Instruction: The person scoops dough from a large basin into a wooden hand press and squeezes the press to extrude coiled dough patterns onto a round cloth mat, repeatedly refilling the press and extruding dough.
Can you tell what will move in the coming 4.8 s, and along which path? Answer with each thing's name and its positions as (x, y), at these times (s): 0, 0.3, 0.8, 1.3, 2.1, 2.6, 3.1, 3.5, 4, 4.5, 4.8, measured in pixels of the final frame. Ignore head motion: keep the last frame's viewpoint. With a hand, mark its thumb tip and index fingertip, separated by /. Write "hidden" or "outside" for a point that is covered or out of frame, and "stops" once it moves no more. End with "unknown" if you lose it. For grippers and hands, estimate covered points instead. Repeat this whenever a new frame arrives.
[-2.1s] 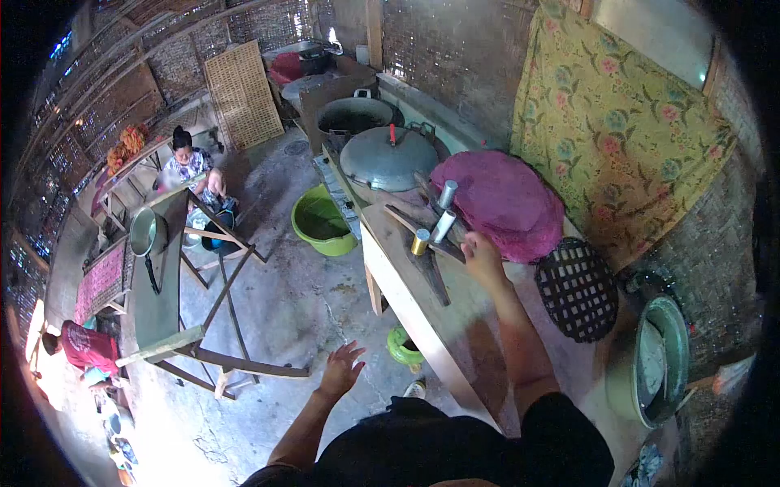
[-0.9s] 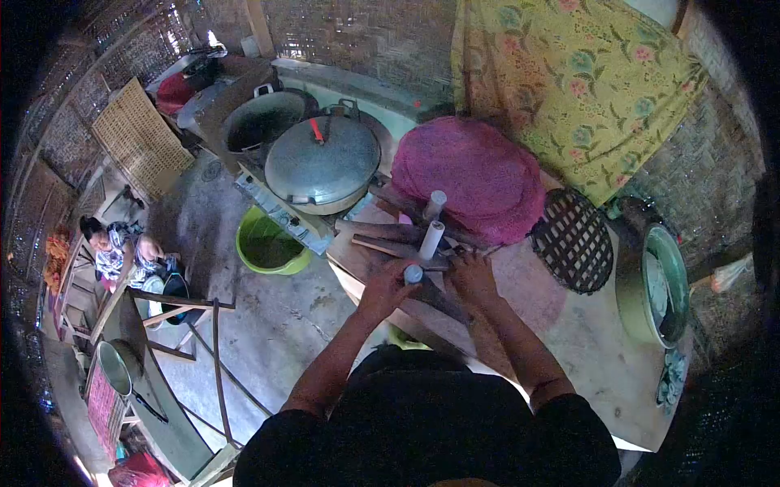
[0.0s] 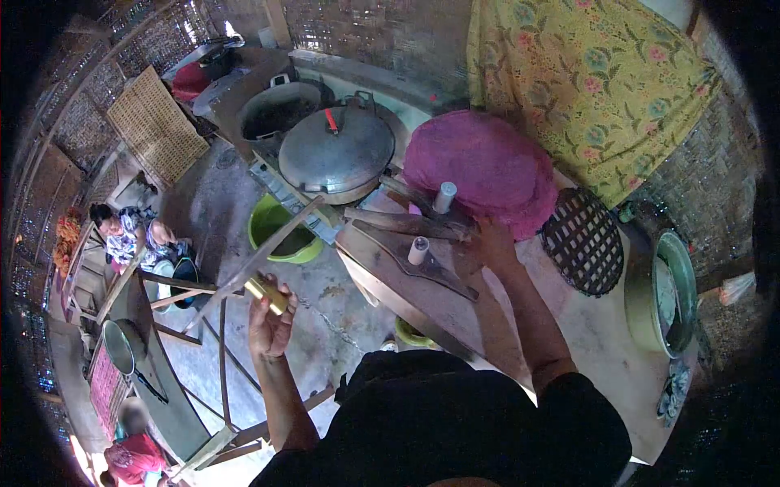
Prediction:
wooden press with brass cylinder: (253, 270) (260, 269) (279, 267) (336, 206) (144, 248) (205, 273) (235, 249) (247, 233) (308, 349) (344, 394) (285, 415)
wooden plunger with pink piston: (408, 225) (408, 225) (409, 224) (414, 226) (268, 240) (296, 345) (314, 331) (322, 310) (406, 393) (439, 426) (386, 442)
wooden plunger with gray-blue piston: (440, 205) (440, 205) (440, 205) (440, 205) (436, 238) (438, 241) (450, 235) stops
long pink-stained spatula: hidden hidden hidden hidden (431, 208) (431, 208) (483, 292) (594, 284) (607, 277) (454, 274) (480, 221)
left hand: (265, 300)/(264, 276) (267, 288)/(265, 281) (284, 275)/(287, 265) (342, 190)/(350, 188) (159, 244)/(157, 222) (206, 275)/(215, 268) (242, 245)/(260, 253) (268, 241)/(274, 237) (361, 388)/(336, 359) (419, 432)/(384, 406) (331, 434)/(307, 417)
right hand: (470, 239)/(477, 224) (434, 254)/(442, 244) (477, 255)/(474, 248) (469, 236)/(475, 221) (469, 258)/(470, 257) (454, 259)/(462, 251) (523, 311)/(521, 307) (593, 329)/(587, 329) (635, 342)/(625, 340) (527, 315)/(523, 307) (541, 281)/(536, 273)

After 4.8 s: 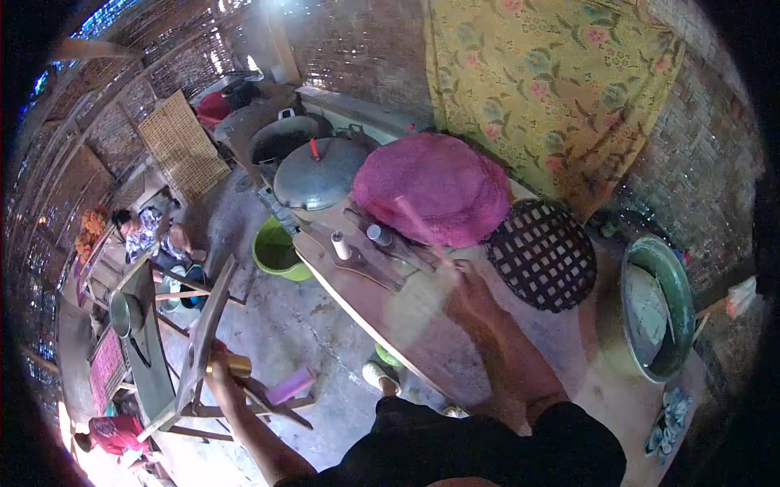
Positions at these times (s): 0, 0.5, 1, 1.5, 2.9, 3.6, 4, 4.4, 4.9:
wooden press with brass cylinder: (205, 347) (241, 312) (354, 281) (599, 242) (638, 306) (598, 267) (633, 319) (593, 265) (610, 357)
wooden plunger with pink piston: (275, 397) (312, 373) (409, 330) hidden (586, 265) (580, 292) (576, 309) (578, 299) (580, 285)
long pink-stained spatula: (423, 231) (666, 286) (663, 299) (662, 326) (686, 323) (661, 340) (663, 335) (693, 321) (665, 370)
left hand: (216, 352)/(211, 342) (263, 323)/(257, 318) (388, 305)/(377, 292) (605, 252)/(600, 217) (644, 319)/(653, 286) (610, 294)/(607, 269) (637, 336)/(636, 303) (603, 269)/(608, 256) (634, 334)/(645, 309)
right hand: (454, 279)/(454, 272) (680, 326)/(682, 311) (675, 319)/(674, 304) (673, 338)/(671, 325) (710, 357)/(712, 334) (685, 387)/(696, 363) (670, 366)/(677, 345) (698, 345)/(699, 333) (642, 352)/(646, 341)

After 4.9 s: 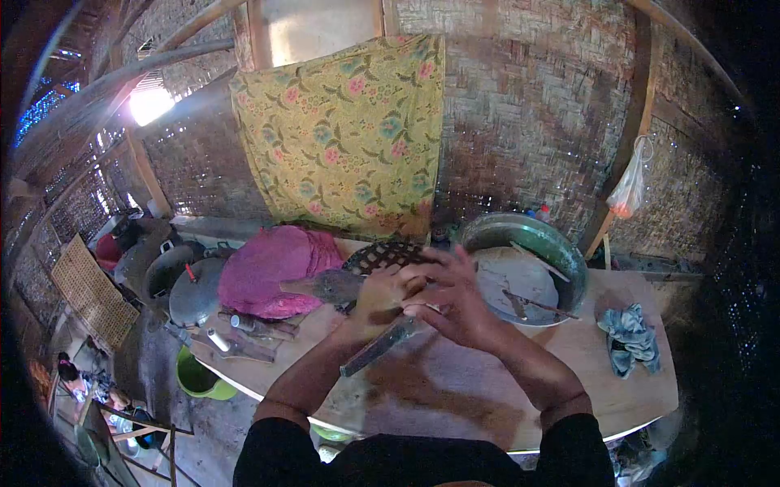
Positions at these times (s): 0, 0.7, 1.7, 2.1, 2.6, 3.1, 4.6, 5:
wooden press with brass cylinder: (396, 329) (257, 277) (383, 354) (381, 335) (433, 307) (466, 307) (347, 373) (342, 366)
wooden plunger with pink piston: (331, 287) (353, 362) (402, 332) (406, 317) (466, 292) (505, 293) (359, 357) (352, 350)
round pink mesh mat: (272, 269) (272, 269) (272, 269) (272, 269) (283, 272) (403, 362) (395, 372) (395, 372)
left hand: (425, 302)/(425, 276) (262, 282)/(275, 285) (406, 381)/(414, 360) (353, 318)/(355, 311) (316, 299)/(312, 293) (415, 406)/(412, 401) (280, 312)/(297, 312) (274, 303)/(290, 305)
right hand: (420, 310)/(412, 299) (389, 354)/(356, 383) (424, 374)/(425, 325) (428, 359)/(416, 350) (476, 344)/(450, 328) (504, 354)/(478, 333) (387, 355)/(392, 390) (386, 355)/(393, 385)

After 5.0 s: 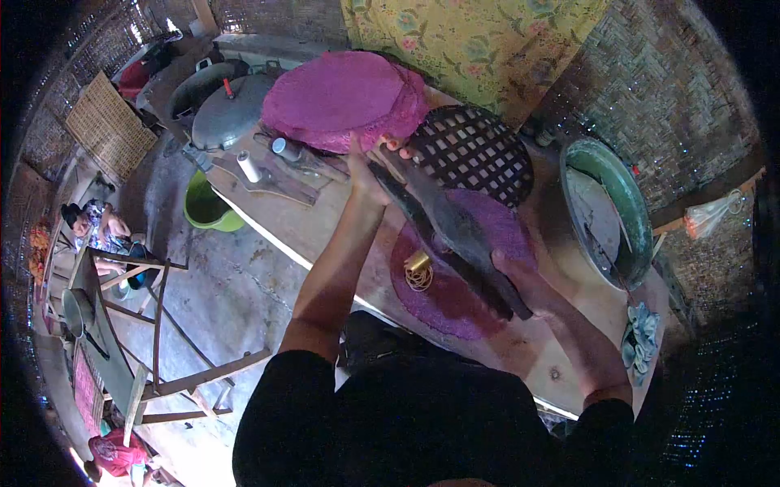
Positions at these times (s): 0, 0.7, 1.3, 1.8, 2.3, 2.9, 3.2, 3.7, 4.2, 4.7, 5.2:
wooden press with brass cylinder: (433, 246) (435, 259) (434, 260) (431, 253) (435, 237) (443, 211) (448, 213) (451, 217) (484, 197) (482, 199) (496, 208)
wooden plunger with pink piston: (453, 228) (448, 244) (446, 250) (441, 243) (445, 228) (450, 199) (458, 201) (461, 205) (494, 184) (491, 186) (507, 199)
left hand: (354, 132)/(381, 140) (358, 143)/(388, 157) (348, 166)/(366, 175) (335, 160)/(351, 170) (339, 110)/(358, 127) (352, 131)/(377, 137) (357, 131)/(382, 139) (363, 131)/(386, 140) (435, 150)/(450, 173) (455, 186)/(460, 209) (433, 250)/(429, 217)
right hand: (500, 252)/(484, 290) (489, 268)/(475, 300) (459, 271)/(434, 286) (440, 279)/(416, 289) (473, 257)/(448, 259) (482, 204)/(481, 243) (495, 209)/(492, 231) (497, 212)/(502, 258) (535, 202)/(524, 232) (520, 209)/(510, 229) (538, 231)/(519, 244)

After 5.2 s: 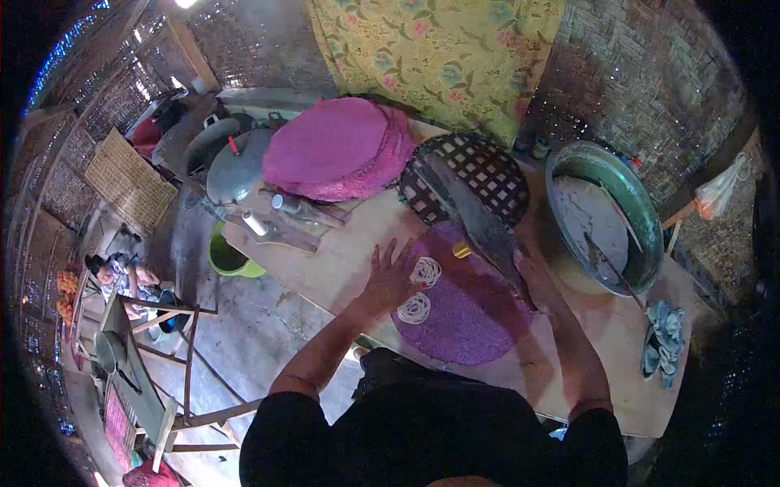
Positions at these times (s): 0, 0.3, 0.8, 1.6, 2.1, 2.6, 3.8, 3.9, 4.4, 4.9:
wooden press with brass cylinder: (475, 237) (477, 235) (371, 240) (354, 228) (457, 283) (458, 316) (469, 331) (475, 327) (491, 319) (504, 306)
wooden plunger with pink piston: (485, 226) (486, 224) (392, 212) (440, 249) (467, 271) (470, 308) (476, 320) (482, 317) (501, 310) (513, 299)
left hand: (424, 284)/(417, 254) (397, 294)/(379, 259) (380, 310)/(362, 283) (380, 299)/(362, 284) (361, 186)/(402, 178) (403, 222)/(428, 240) (402, 236)/(422, 254) (405, 230)/(440, 241) (472, 308)/(476, 321) (452, 343)/(456, 316)
right hand: (519, 254)/(505, 268) (529, 263)/(514, 262) (304, 278)/(310, 286) (279, 293)/(289, 295) (516, 309)/(497, 307) (508, 324)/(481, 350) (507, 342)/(510, 369) (519, 336)/(517, 364) (532, 335)/(524, 359) (541, 322)/(524, 342)

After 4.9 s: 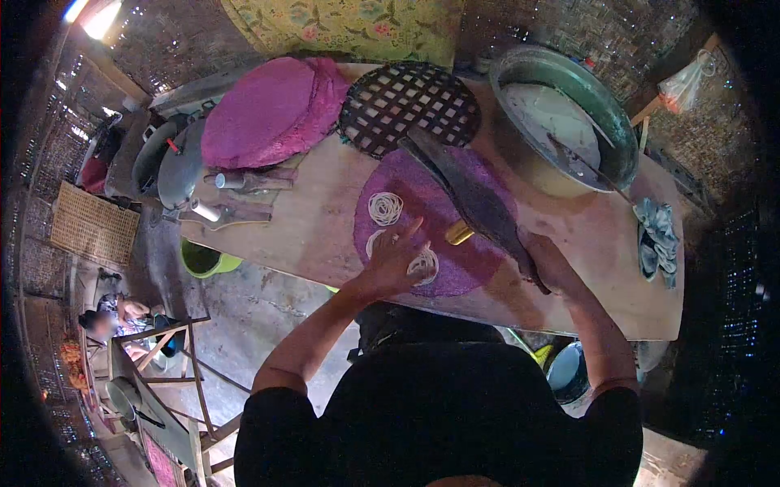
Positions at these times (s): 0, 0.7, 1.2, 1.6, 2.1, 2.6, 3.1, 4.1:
wooden press with brass cylinder: (475, 219) (443, 231) (449, 246) (514, 252) (409, 153) (439, 55) (374, 2) outside
wooden plunger with pink piston: (483, 209) (456, 213) (447, 222) (533, 267) (655, 180) (568, 75) (484, 96) (458, 98)
long pink-stained spatula: (585, 164) (585, 164) (585, 164) (585, 164) (585, 164) (585, 164) (586, 132) (595, 112)
left hand: (430, 273)/(427, 244) (437, 269)/(426, 207) (464, 257)/(450, 228) (489, 249)/(499, 250) (426, 183)/(432, 161) (462, 67)/(458, 41) outside outside
right hand: (521, 228)/(508, 256) (515, 231)/(502, 268) (513, 227)/(511, 239) (535, 272)/(506, 183) (680, 92)/(679, 63) (611, 106)/(596, 95) (619, 163)/(618, 154) (620, 131)/(621, 124)

